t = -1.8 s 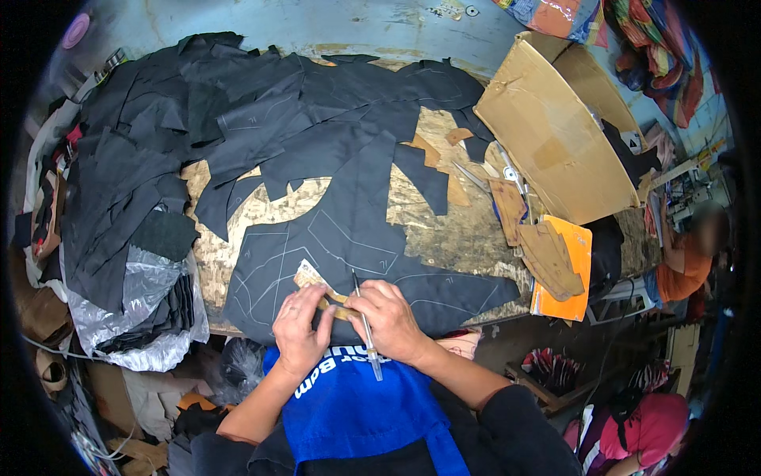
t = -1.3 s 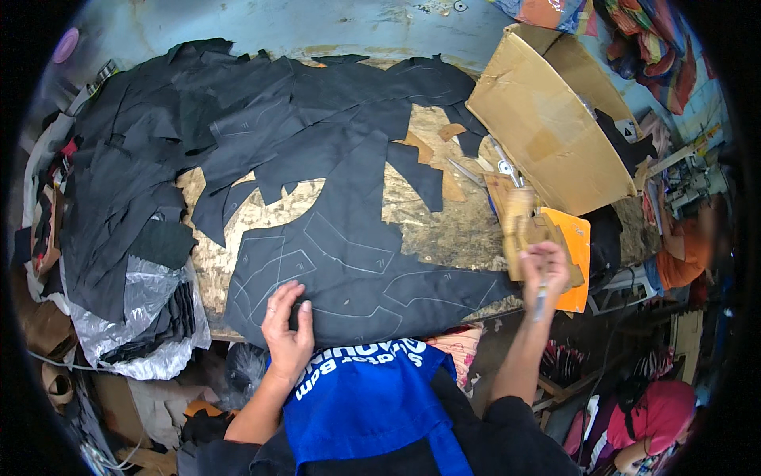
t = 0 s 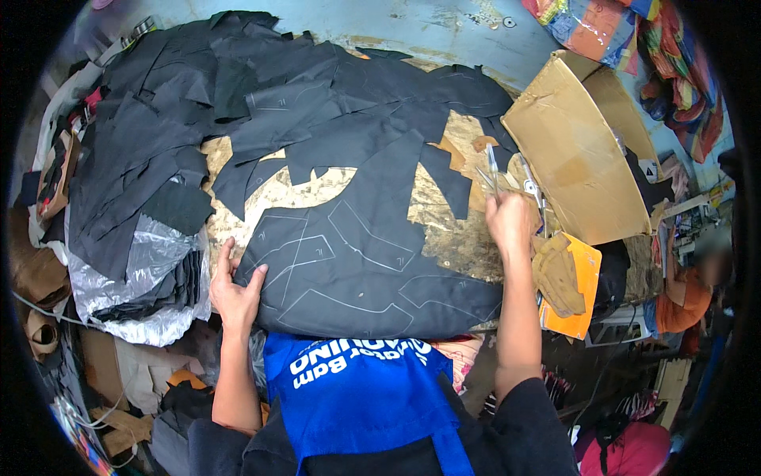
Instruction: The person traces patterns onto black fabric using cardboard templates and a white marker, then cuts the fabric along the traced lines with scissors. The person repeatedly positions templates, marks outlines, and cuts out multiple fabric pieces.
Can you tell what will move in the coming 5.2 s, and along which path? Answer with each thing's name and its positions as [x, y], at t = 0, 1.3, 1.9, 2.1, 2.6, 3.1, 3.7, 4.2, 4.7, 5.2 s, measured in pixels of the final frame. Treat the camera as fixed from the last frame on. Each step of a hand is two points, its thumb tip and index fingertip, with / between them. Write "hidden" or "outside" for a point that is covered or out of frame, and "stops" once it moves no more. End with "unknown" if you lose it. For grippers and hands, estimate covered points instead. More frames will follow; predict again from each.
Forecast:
large black fabric with many traced outlines: [357, 250] [376, 218] [312, 142] [306, 146] [308, 157] [315, 170] [318, 178] [316, 182] [311, 181] [308, 182]
blue-handled scissors: [490, 186] [507, 227] [482, 275] [458, 269] [457, 293] [372, 305] [358, 305] [339, 296] [321, 288] [303, 272]
clear marking pen: [493, 164] hidden [470, 147] stops
left hand: [261, 270]/[231, 239] [369, 60]/[376, 77] [284, 227]/[243, 219] [296, 239]/[263, 213] [304, 251]/[299, 244] [314, 283]/[314, 277] [329, 298]/[331, 293] [345, 326]/[350, 324] [295, 299]/[289, 289] [307, 309]/[298, 294]
right hand: [489, 197]/[496, 206] [510, 185]/[507, 165] [445, 261]/[443, 241] [443, 267]/[448, 251] [473, 322]/[468, 304] [378, 329]/[386, 330] [355, 323]/[389, 335] [331, 314]/[366, 328] [312, 297]/[351, 319] [302, 297]/[343, 287]

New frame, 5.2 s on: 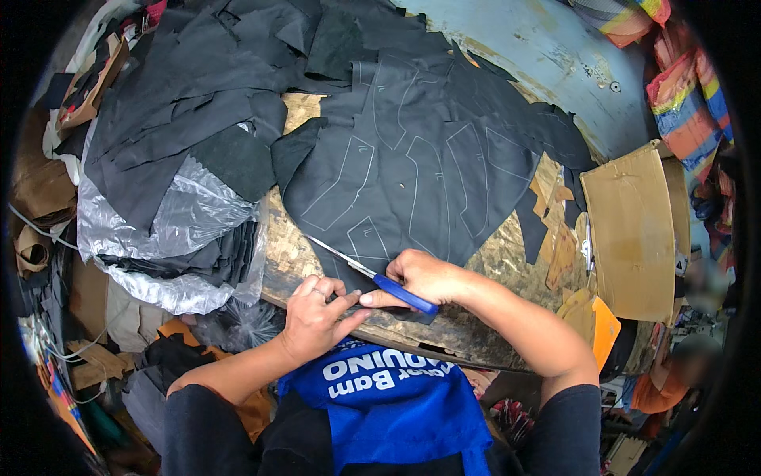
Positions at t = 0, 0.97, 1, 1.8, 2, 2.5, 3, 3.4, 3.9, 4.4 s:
large black fabric with many traced outlines: [404, 181] [414, 190] [414, 190] [414, 193] [415, 199] [414, 203] [426, 208] [431, 215] [425, 212] [422, 213]
blue-handled scissors: [375, 277] [464, 331] [465, 331] [467, 338] [453, 329] [431, 321] [419, 322] [513, 346] [490, 328] [479, 317]
left hand: [361, 313]/[356, 296] [376, 347]/[380, 313] [382, 342]/[384, 308] [405, 326]/[404, 308] [407, 333]/[408, 315] [409, 342]/[413, 334] [386, 338]/[394, 325] [411, 428]/[428, 406] [452, 323]/[448, 309] [452, 322]/[452, 317]
right hand: [366, 302]/[406, 300] [466, 361]/[478, 357] [465, 359]/[478, 357] [464, 359]/[487, 364] [455, 358]/[474, 360] [431, 343]/[446, 344] [419, 347]/[434, 356] [514, 375]/[522, 367] [491, 353]/[510, 349] [481, 344]/[501, 338]

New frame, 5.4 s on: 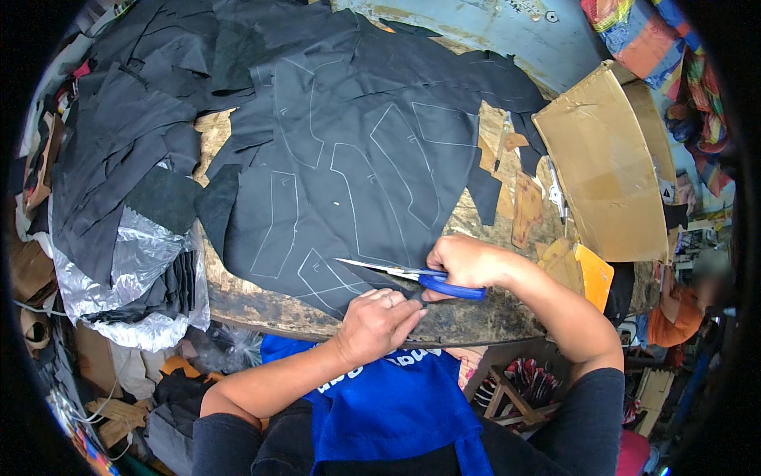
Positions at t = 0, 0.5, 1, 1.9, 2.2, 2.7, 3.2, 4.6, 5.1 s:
blue-handled scissors: [413, 275] [456, 286] [552, 245] [585, 298] [505, 298] [492, 291] stops
narrow curved cardboard template: [553, 252] [553, 252] [553, 252] [553, 252] [553, 252] [553, 252] [563, 259] [592, 282] [592, 282]
broad brown cardboard template: [566, 271] [566, 271] [566, 271] [566, 271] [566, 271] [572, 282] [570, 279] [587, 300] [587, 300]
small black fabric offcut: [386, 280] [299, 396] hidden hidden hidden hidden hidden hidden hidden
left hand: [420, 314]/[417, 308] [266, 369]/[274, 371] [220, 337]/[217, 343] [258, 321]/[265, 325] [244, 337]/[251, 340] [242, 347]/[250, 351] unknown
right hand: [430, 298]/[442, 280] [463, 308]/[479, 293] [540, 247]/[552, 272] [572, 312]/[581, 321] [496, 315]/[509, 322] [529, 280]/[544, 288] [545, 276]/[558, 269] [559, 231]/[564, 229] [551, 211]/[551, 204]

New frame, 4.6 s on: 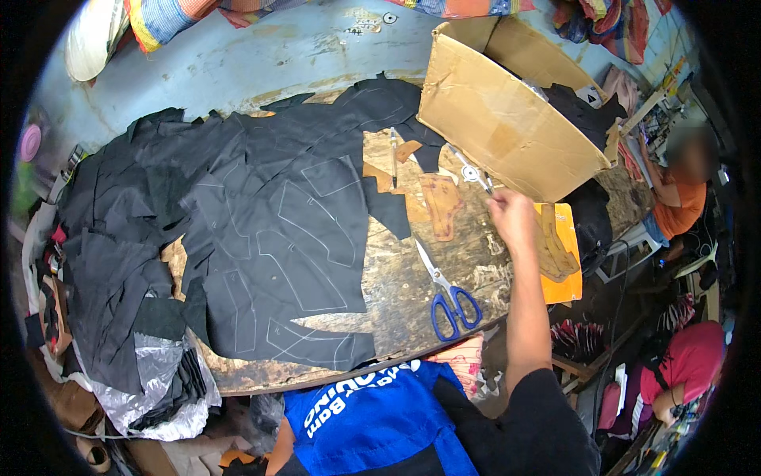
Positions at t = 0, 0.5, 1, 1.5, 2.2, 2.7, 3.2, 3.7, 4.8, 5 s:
large black fabric with many traced outlines: [279, 264] [279, 264] [279, 264] [279, 264] [278, 268] [276, 290] [281, 223] [267, 110] [305, 128] [308, 142]
white marking pen: [472, 170] [471, 158] [450, 231] [501, 210] [423, 296] [348, 210] [350, 93] outside [393, 137] [354, 235]
reddish-brown cardboard template: [441, 205] [441, 205] [439, 196] [487, 180] [531, 220] stops
right hand: [492, 203]/[498, 197] [476, 189]/[474, 182] [438, 216]/[449, 201] [509, 200]/[509, 181] [401, 266]/[402, 254] [335, 208]/[339, 186] [329, 76]/[335, 62] outside [368, 108]/[385, 96] [336, 231]/[337, 211]

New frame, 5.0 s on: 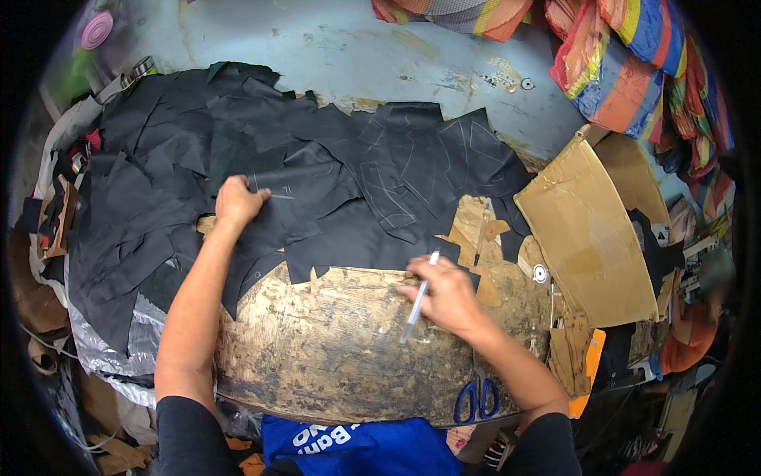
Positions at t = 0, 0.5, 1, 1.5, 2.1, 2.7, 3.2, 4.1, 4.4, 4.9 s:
large black fabric with many traced outlines: [392, 167] [388, 153] [390, 151] [415, 159] stops
white marking pen: [420, 297] [386, 278] [380, 271] [393, 265] [376, 277] [386, 252] [566, 262] [472, 381] [510, 331] [495, 303]
black fabric with a few traced outlines: [339, 240] [339, 240] [332, 233] [271, 209] [293, 333] [287, 338] [330, 253] [370, 205] stops
left hand: [266, 194]/[246, 189] [250, 105]/[239, 98] [261, 190]/[231, 157] [191, 217]/[206, 192] [235, 406]/[185, 357] [234, 410]/[213, 364] [212, 276]/[215, 214] [131, 203]/[131, 200] [131, 203]/[129, 201] [126, 205]/[126, 203]
right hand: [403, 286]/[412, 266] [382, 270]/[377, 260] [363, 266]/[366, 251] [370, 263]/[378, 240] [351, 279]/[381, 232] [369, 254]/[384, 223] [516, 235]/[521, 213] [470, 363]/[477, 348] [508, 312]/[513, 302] [479, 303]/[498, 285]

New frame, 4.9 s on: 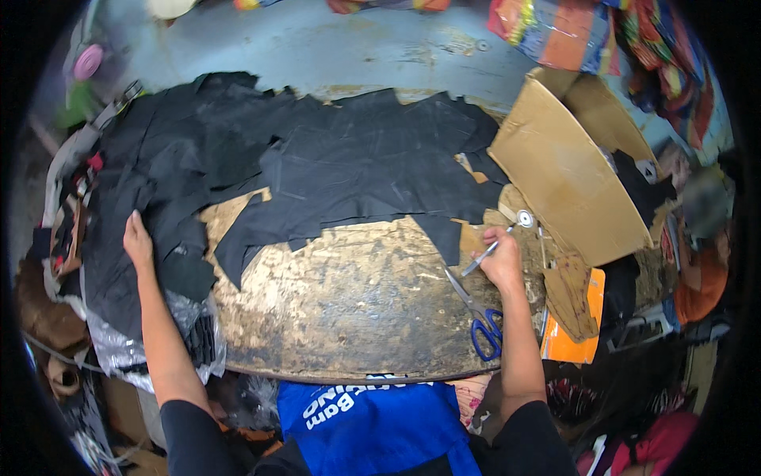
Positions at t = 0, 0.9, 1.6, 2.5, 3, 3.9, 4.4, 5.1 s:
white marking pen: [485, 253] [553, 241] [463, 316] [461, 325] [396, 318] [358, 297] [389, 265] [314, 308]
unmarked black fabric piece: [160, 214] [285, 307] [289, 337] [316, 335] [311, 310] [312, 354] stops
wing-shaped cardboard template: [476, 240] [525, 222] [420, 279] [426, 278] [334, 329] [302, 326] stops
left hand: [134, 212]/[133, 211] [273, 284]/[241, 248] [265, 347]/[266, 317] [253, 342]/[257, 313] [261, 336]/[259, 317] [365, 373]/[351, 338] [372, 375]/[348, 337] [376, 378]/[347, 339]
right hand: [470, 255]/[486, 236] [546, 244]/[547, 234] [459, 304]/[466, 280] [458, 310]/[467, 287] [381, 312]/[372, 294] [343, 303]/[346, 280] [362, 259]/[345, 265] [302, 342]/[299, 327]

